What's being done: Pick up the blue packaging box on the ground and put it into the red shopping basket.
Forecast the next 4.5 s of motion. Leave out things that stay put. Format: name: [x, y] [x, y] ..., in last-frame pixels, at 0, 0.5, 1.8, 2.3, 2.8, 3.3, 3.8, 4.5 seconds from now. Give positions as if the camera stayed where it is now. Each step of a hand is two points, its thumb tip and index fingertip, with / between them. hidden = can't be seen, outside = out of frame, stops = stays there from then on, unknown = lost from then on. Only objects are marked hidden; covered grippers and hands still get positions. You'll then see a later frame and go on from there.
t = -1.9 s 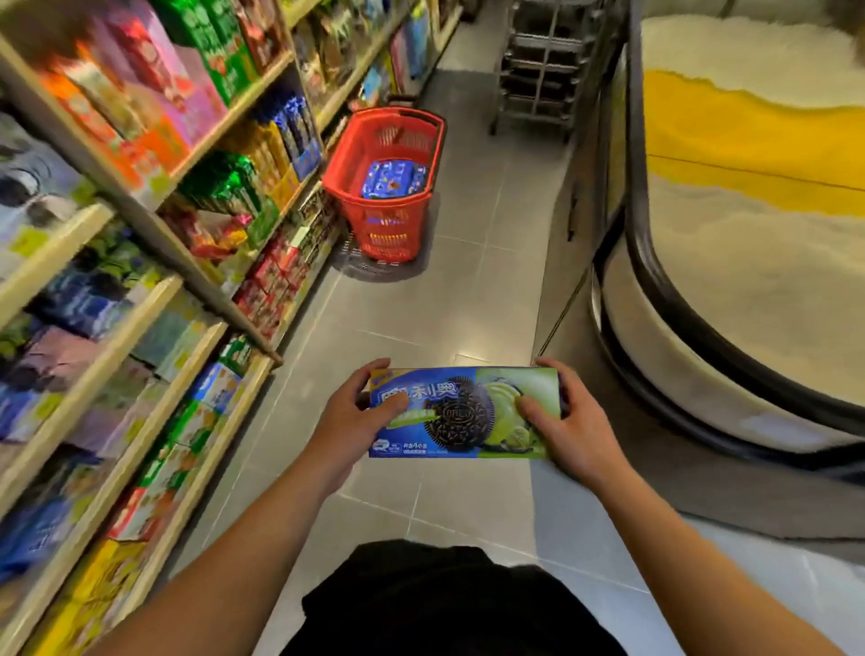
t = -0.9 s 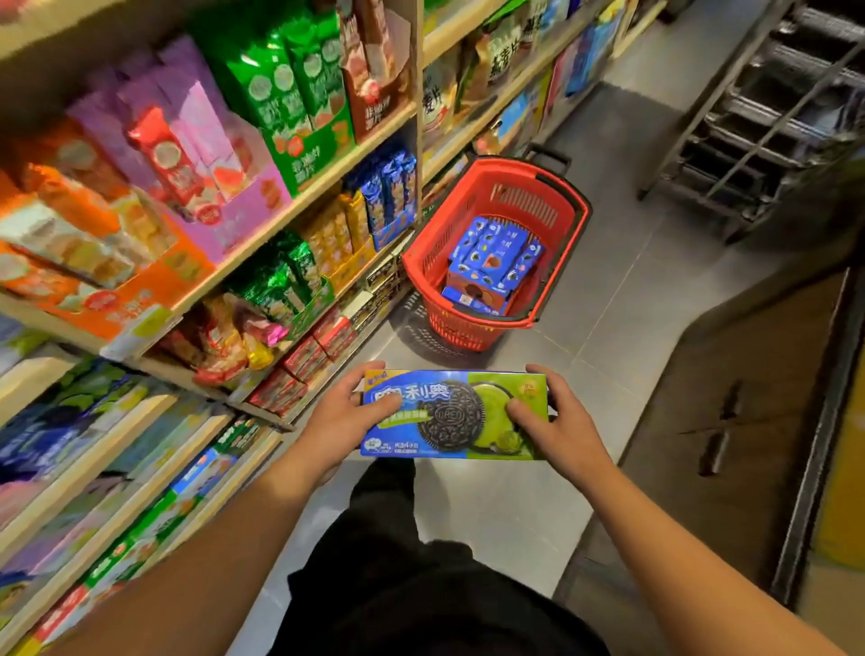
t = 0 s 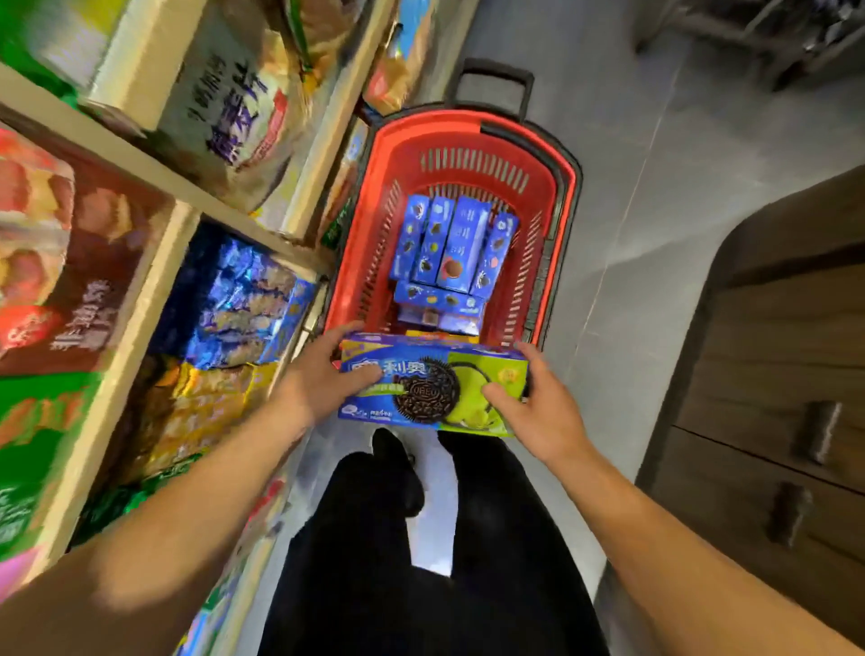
blue and green Oreo box: [431, 385] [432, 327] [432, 325] [432, 325] [432, 325] hidden hidden hidden
left hand: [378, 368]/[364, 324] [408, 317]/[386, 298] [406, 308]/[401, 291] [497, 457]/[516, 407] outside outside outside outside
right hand: [481, 383]/[505, 343] [464, 328]/[483, 306] [448, 334]/[473, 316] [536, 533]/[590, 520] outside outside outside outside

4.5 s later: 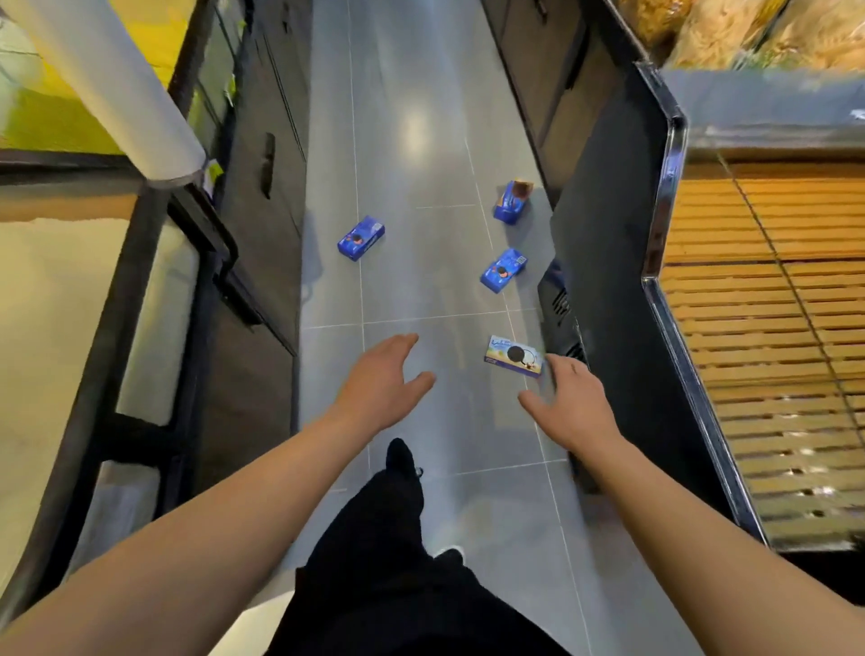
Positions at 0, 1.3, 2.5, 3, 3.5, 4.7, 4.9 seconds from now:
light blue coconut Oreo box: [514, 356] [515, 349] [493, 281] [513, 240] [463, 294] outside outside
left hand: [431, 371]/[412, 331] [493, 332]/[483, 325] [469, 254]/[453, 252] [498, 210]/[465, 205] [455, 307]/[423, 291] outside unknown
right hand: [519, 394]/[546, 363] [517, 344]/[529, 345] [505, 268]/[530, 267] [539, 227]/[559, 207] [504, 274]/[484, 227] outside outside

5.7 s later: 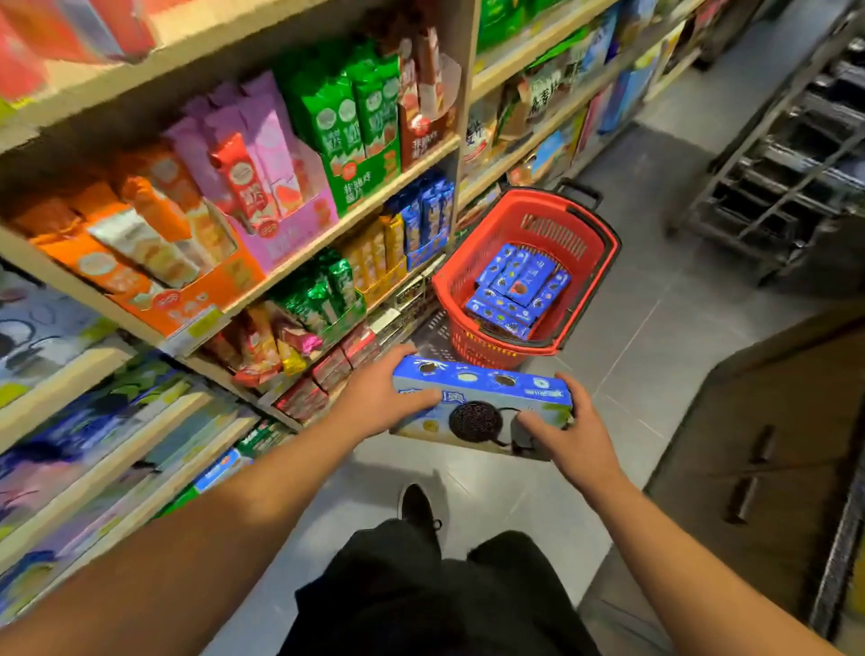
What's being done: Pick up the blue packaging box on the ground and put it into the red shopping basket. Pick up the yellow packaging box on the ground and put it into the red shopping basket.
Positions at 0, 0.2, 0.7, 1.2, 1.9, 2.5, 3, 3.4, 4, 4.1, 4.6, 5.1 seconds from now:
light blue coconut Oreo box: [480, 404] [506, 345] [544, 260] [509, 293] [494, 332] [529, 274] hidden hidden hidden hidden hidden hidden
left hand: [442, 394]/[418, 349] [471, 330]/[458, 292] [520, 249]/[511, 231] [488, 291]/[488, 278] [477, 321]/[480, 316] [524, 270]/[527, 261] [573, 322]/[607, 329] [519, 565]/[584, 595] outside outside outside unknown
right hand: [518, 417]/[548, 379] [545, 361]/[567, 337] [569, 280]/[586, 270] [530, 315]/[539, 306] [509, 344]/[519, 337] [543, 295]/[558, 294] [551, 378]/[594, 406] [447, 595]/outside outside outside outside outside

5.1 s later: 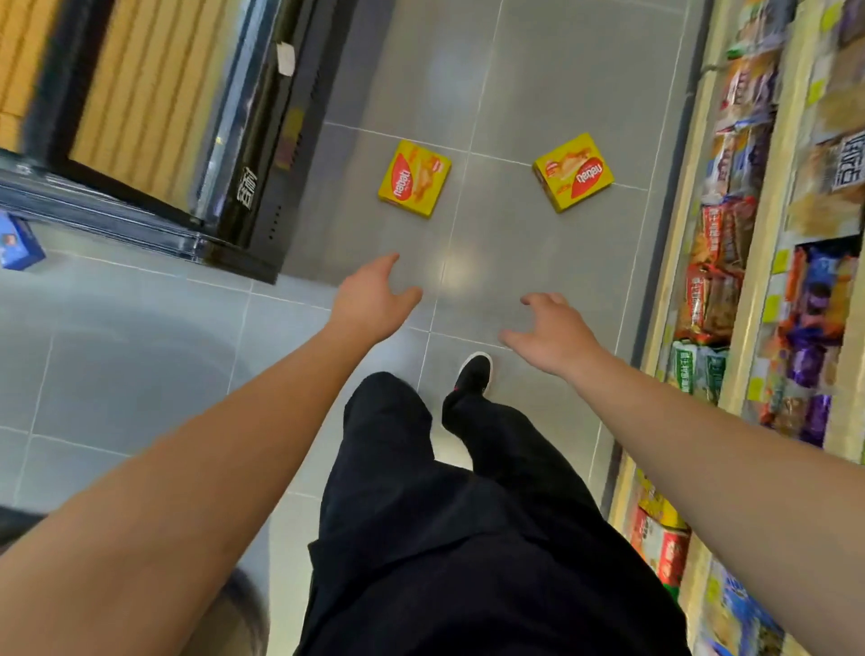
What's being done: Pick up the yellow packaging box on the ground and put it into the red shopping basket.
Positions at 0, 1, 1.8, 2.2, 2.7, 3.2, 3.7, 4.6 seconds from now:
yellow Nabati wafer box: [415, 177] [415, 177] [453, 170] [522, 108] [544, 84] [668, 351] outside outside
left hand: [415, 284]/[392, 248] [412, 194]/[400, 179] [437, 177]/[425, 168] [491, 95]/[483, 91] outside [657, 263]/[677, 264] outside outside
right hand: [502, 332]/[523, 298] [442, 199]/[448, 189] [468, 190]/[471, 187] [532, 137]/[569, 140] [620, 86]/[608, 103] [724, 460]/[691, 430] outside outside

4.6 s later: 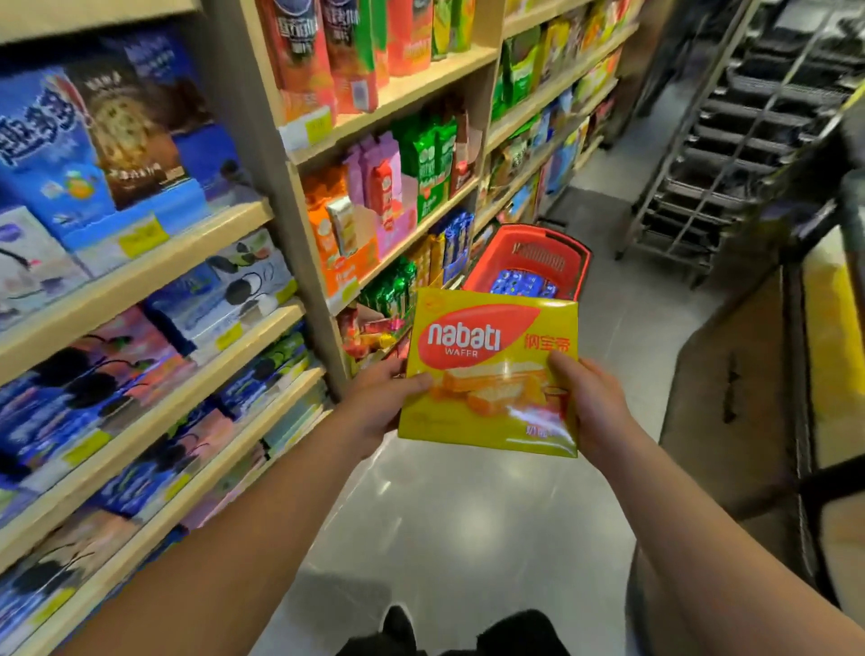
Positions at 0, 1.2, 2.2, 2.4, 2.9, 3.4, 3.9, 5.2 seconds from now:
yellow Nabati wafer box: [491, 371] [568, 216] [546, 249] [532, 264] [529, 264] [530, 267] [530, 267] hidden
left hand: [435, 373]/[434, 362] [542, 216]/[543, 216] [534, 240]/[528, 243] [521, 260]/[515, 258] [524, 266]/[518, 267] [543, 225]/[526, 223] [570, 225]/[545, 228] outside
right hand: [546, 358]/[537, 360] [600, 207]/[594, 212] [561, 246]/[558, 256] [546, 267]/[546, 266] [541, 269]/[543, 276] [571, 228]/[565, 229] [584, 232]/[564, 230] [607, 621]/outside

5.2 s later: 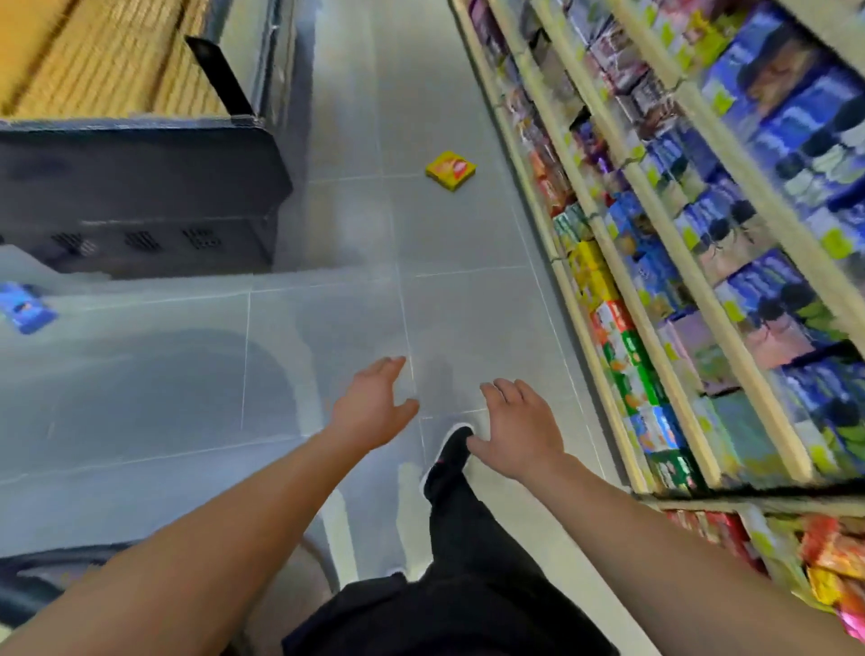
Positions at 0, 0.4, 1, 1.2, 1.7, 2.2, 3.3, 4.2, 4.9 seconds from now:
yellow Nabati wafer box: [450, 169] [450, 169] [450, 169] [450, 169] [450, 169] [450, 169] [458, 130] outside outside
left hand: [415, 398]/[398, 353] [417, 263]/[397, 235] [410, 110]/[398, 99] [414, 78]/[405, 70] [441, 49]/[433, 47] [440, 103]/[437, 108] [444, 123]/[442, 124] outside outside
right hand: [468, 429]/[485, 379] [467, 282]/[477, 252] [454, 114]/[465, 101] [455, 86]/[467, 78] [469, 69]/[480, 76] [462, 115]/[472, 125] [465, 139]/[467, 143] [507, 7]/[521, 28] outside/[454, 5]

